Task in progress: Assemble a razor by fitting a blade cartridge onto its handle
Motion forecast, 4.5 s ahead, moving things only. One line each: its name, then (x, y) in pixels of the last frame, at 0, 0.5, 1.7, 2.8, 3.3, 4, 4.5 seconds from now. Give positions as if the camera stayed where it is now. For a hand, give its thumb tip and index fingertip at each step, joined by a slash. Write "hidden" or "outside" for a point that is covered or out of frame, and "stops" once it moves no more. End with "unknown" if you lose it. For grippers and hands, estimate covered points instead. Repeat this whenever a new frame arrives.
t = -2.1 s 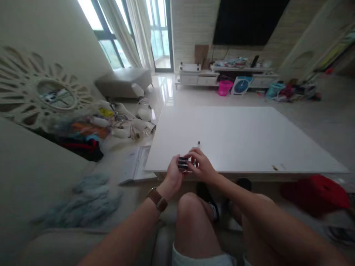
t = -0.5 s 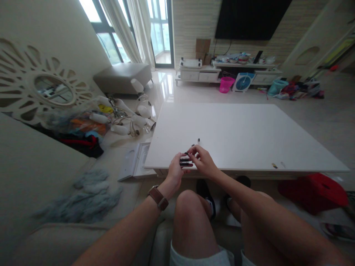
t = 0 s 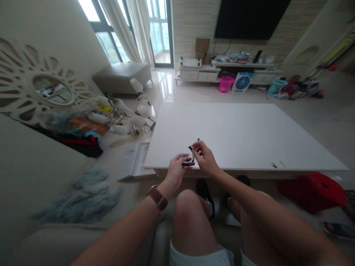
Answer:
right hand: (192, 150)/(192, 148) (189, 155)/(188, 155) (190, 155)/(188, 156) stops

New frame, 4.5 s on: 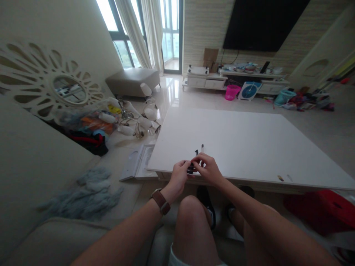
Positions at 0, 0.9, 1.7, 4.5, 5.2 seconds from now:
left hand: (193, 161)/(194, 164) (189, 167)/(191, 168) (192, 161)/(193, 163) (188, 163)/(192, 165) unknown
right hand: (194, 162)/(192, 165) (192, 166)/(190, 168) (196, 159)/(194, 160) outside (177, 188)/(169, 185)

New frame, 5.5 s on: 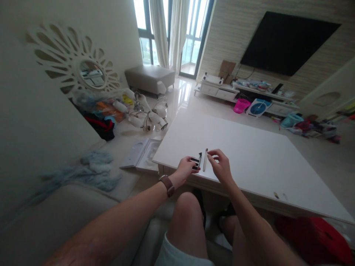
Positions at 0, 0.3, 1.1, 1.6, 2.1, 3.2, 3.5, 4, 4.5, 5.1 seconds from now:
right hand: (208, 155)/(207, 155) (202, 160)/(199, 160) (201, 161)/(199, 160) (199, 162)/(196, 160) (199, 164)/(198, 164) (196, 163)/(196, 164) (195, 164)/(195, 166) (196, 166)/(196, 168) (196, 166)/(196, 168) (197, 164)/(195, 163)

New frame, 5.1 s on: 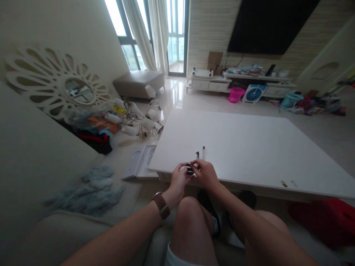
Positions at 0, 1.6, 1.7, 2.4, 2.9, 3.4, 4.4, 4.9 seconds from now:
razor cartridge tray: (189, 170) (167, 162) (166, 160) stops
black razor blade cartridge: (189, 164) (212, 147) (213, 147) (211, 147) (194, 156) (187, 153) (185, 149) (190, 152)
grey and black razor handle: (197, 156) (197, 156) (197, 156) (197, 156) (197, 156) (197, 156) (192, 157) (186, 161)
left hand: (188, 168)/(189, 165) (174, 164)/(169, 160) (172, 162)/(167, 159) (173, 158)/(167, 152) (194, 155)/(194, 158) (191, 155)/(188, 155) (187, 151)/(183, 151) (192, 153)/(190, 153)
right hand: (192, 166)/(190, 166) (212, 148)/(211, 148) (214, 149)/(212, 148) (214, 149)/(212, 148) (196, 157)/(193, 156) (199, 156)/(197, 151) (194, 164)/(193, 160) (185, 169)/(189, 165)

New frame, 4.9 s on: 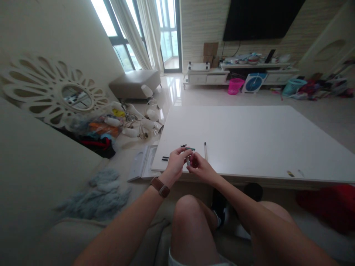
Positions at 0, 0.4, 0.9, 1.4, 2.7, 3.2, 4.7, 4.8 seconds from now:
black razor blade cartridge: (191, 149) (194, 152) (200, 149) (202, 147) (201, 148) (198, 152) stops
grey and black razor handle: (187, 159) (186, 162) (187, 163) (189, 162) (195, 167) (194, 169) (191, 167) (190, 167)
left hand: (193, 151)/(191, 151) (196, 153)/(195, 154) (194, 155)/(196, 154) (193, 156)/(188, 152) (197, 155)/(196, 153) stops
right hand: (187, 167)/(191, 162) (195, 155)/(195, 151) (201, 151)/(199, 147) (201, 151)/(205, 147) (201, 150)/(201, 150) (200, 152)/(200, 152) stops

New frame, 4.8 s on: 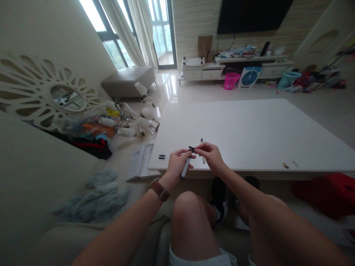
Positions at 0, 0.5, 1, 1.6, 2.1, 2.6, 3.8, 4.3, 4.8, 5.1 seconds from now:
left hand: (193, 152)/(193, 152) (192, 152)/(193, 153) (192, 153)/(194, 154) (192, 153)/(194, 155) (192, 154)/(194, 155) (193, 154)/(195, 157) stops

